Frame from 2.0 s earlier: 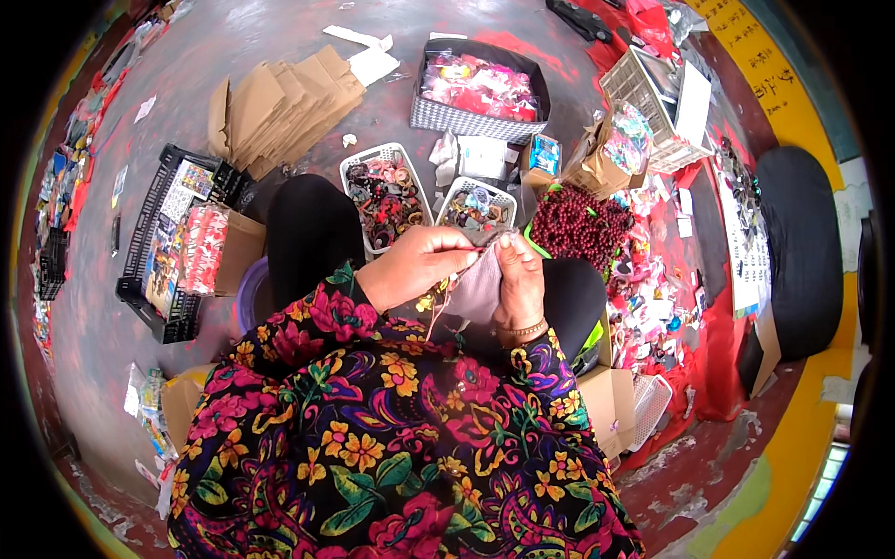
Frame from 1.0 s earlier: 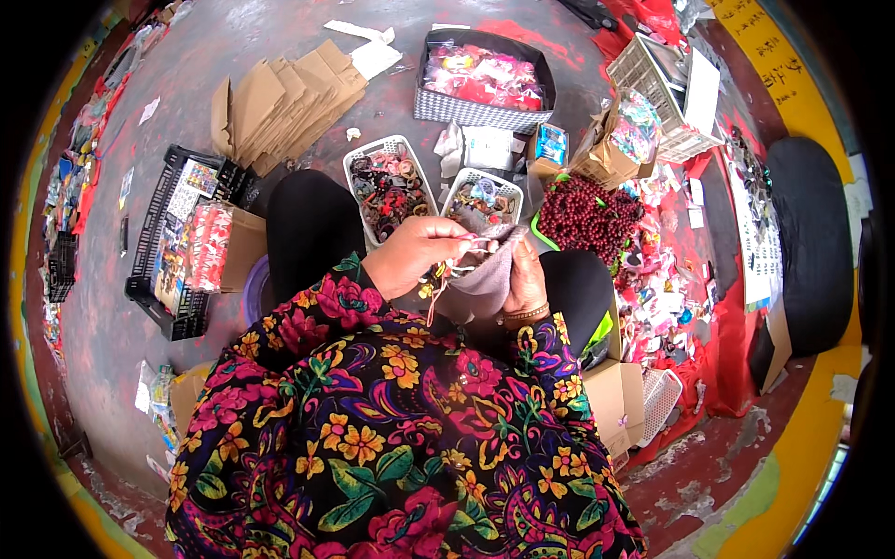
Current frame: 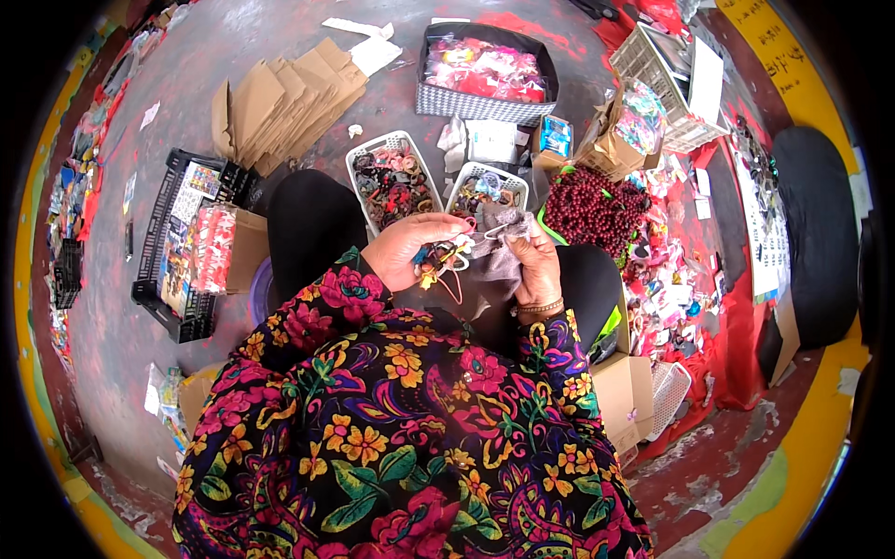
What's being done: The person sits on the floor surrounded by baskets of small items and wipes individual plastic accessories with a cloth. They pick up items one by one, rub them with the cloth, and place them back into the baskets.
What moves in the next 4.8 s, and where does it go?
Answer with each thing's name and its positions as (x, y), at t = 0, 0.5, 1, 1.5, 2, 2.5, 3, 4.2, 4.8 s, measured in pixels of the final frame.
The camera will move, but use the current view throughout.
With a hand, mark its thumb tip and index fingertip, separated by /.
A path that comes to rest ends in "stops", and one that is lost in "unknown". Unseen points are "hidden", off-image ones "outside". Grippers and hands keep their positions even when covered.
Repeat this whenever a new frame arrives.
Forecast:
mauve cloth: (499, 249) (505, 260) (515, 259) (480, 259) (501, 247) (469, 275) (476, 266) (481, 283) (500, 263)
bunch of colorful hair ties with charms: (445, 257) (446, 261) (445, 259) (436, 261) (421, 229) (445, 265) (446, 252) (453, 249) (453, 247)
left hand: (451, 224)/(467, 224) (454, 233)/(467, 235) (450, 229)/(462, 235) (449, 226)/(460, 231) (425, 206)/(435, 203) (460, 251)/(463, 254) (451, 237)/(459, 240) (448, 230)/(465, 228) (449, 244)/(463, 224)
right hand: (507, 237)/(506, 211) (535, 224)/(522, 214) (548, 231)/(537, 214) (490, 268)/(478, 249) (526, 231)/(508, 207) (477, 254)/(472, 241) (501, 238)/(494, 226) (501, 234)/(488, 222) (514, 241)/(508, 210)

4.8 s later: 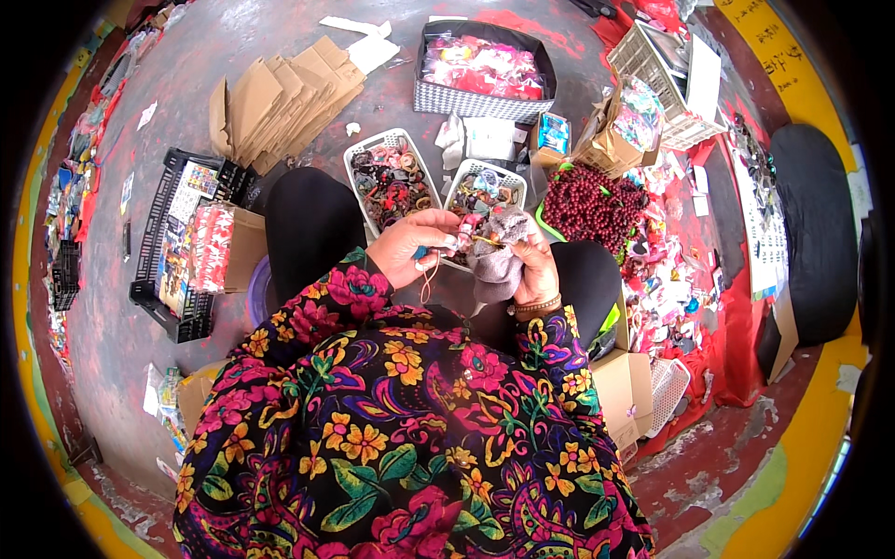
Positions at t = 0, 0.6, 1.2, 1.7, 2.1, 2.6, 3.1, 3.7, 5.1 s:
mauve cloth: (499, 260) (498, 260) (483, 267) (483, 256) (488, 250) (504, 256) (508, 258) (501, 259) (479, 244)
bunch of colorful hair ties with charms: (452, 243) (453, 245) (456, 249) (453, 245) (470, 260) (454, 245) (467, 239) (467, 257) (459, 236)
left hand: (448, 240)/(462, 221) (454, 227)/(461, 231) (454, 232)/(461, 231) (448, 226)/(450, 227) (468, 254)/(469, 255) (440, 215)/(448, 223) (439, 224)/(446, 229) (466, 253)/(475, 248) (462, 226)/(473, 210)
right hand: (512, 237)/(506, 206) (508, 236)/(502, 212) (481, 258)/(471, 234) (475, 256)/(476, 235) (485, 244)/(483, 236) (513, 229)/(512, 209) (537, 227)/(536, 208) (502, 236)/(498, 214) (480, 245)/(489, 233)

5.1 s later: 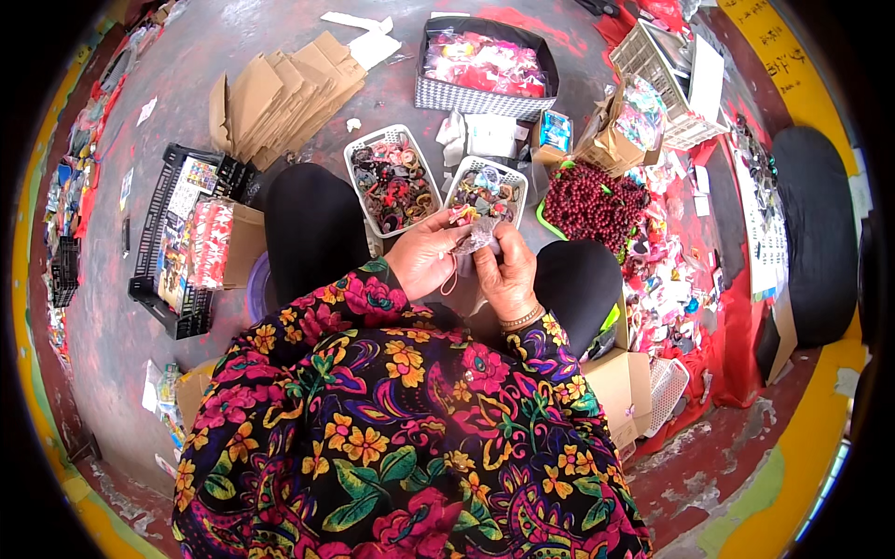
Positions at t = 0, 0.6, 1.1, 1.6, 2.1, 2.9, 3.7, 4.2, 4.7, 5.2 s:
mauve cloth: (478, 243) (499, 250) (483, 262) (489, 264) (485, 267) (470, 232) (497, 248) (484, 246) (570, 253) (561, 253)
bunch of colorful hair ties with charms: (459, 235) (451, 219) (458, 240) (447, 231) (457, 245) (440, 212) (461, 213) (465, 230) (442, 195) (491, 197)
left hand: (461, 225)/(473, 209) (441, 220)/(444, 193) (467, 253)/(474, 231) (436, 251)/(448, 220) (458, 263)/(470, 245) (427, 189)/(439, 191) (444, 197)/(467, 198) (456, 211)/(479, 213) (434, 175)/(445, 179) (490, 181)/(494, 187)
right hand: (479, 244)/(488, 232) (517, 225)/(504, 203) (498, 237)/(489, 232) (508, 228)/(485, 213) (480, 247)/(479, 230) (475, 235)/(486, 219) (524, 216)/(510, 201) (493, 228)/(491, 223) (627, 232)/(616, 215) (623, 234)/(609, 218)

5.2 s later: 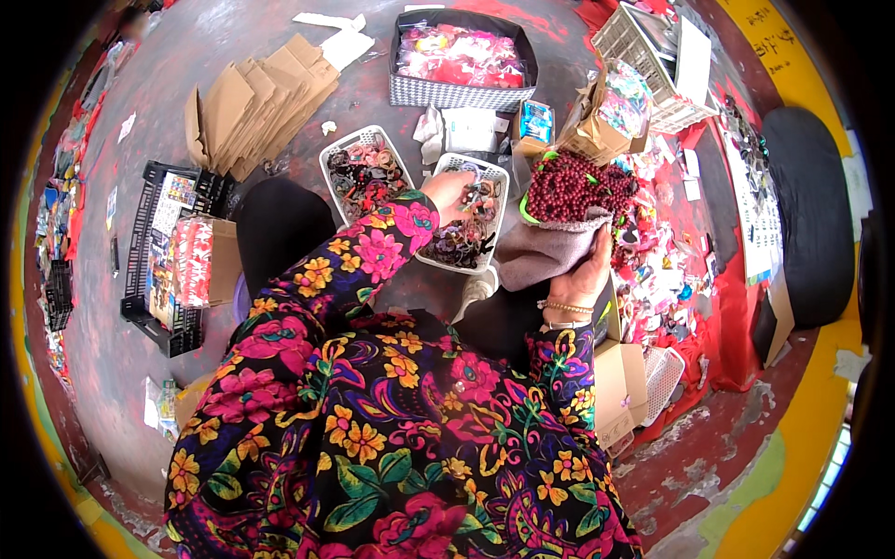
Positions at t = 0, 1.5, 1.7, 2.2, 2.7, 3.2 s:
mauve cloth: (547, 252) (477, 237) (473, 237) (488, 245) (475, 247) (450, 267)
hair tie with yellow ornament: hidden hidden hidden (376, 178) (363, 171) (421, 222)
left hand: (470, 179)/(475, 184) (395, 216)/(397, 202) (390, 210)/(390, 206) (366, 172)/(367, 171) (346, 151)/(363, 150) (411, 195)/(413, 203)
right hand: (610, 230)/(595, 213) (518, 206)/(506, 201) (517, 204)/(504, 199) (524, 208)/(511, 194) (504, 204)/(488, 193) (474, 225)/(469, 199)

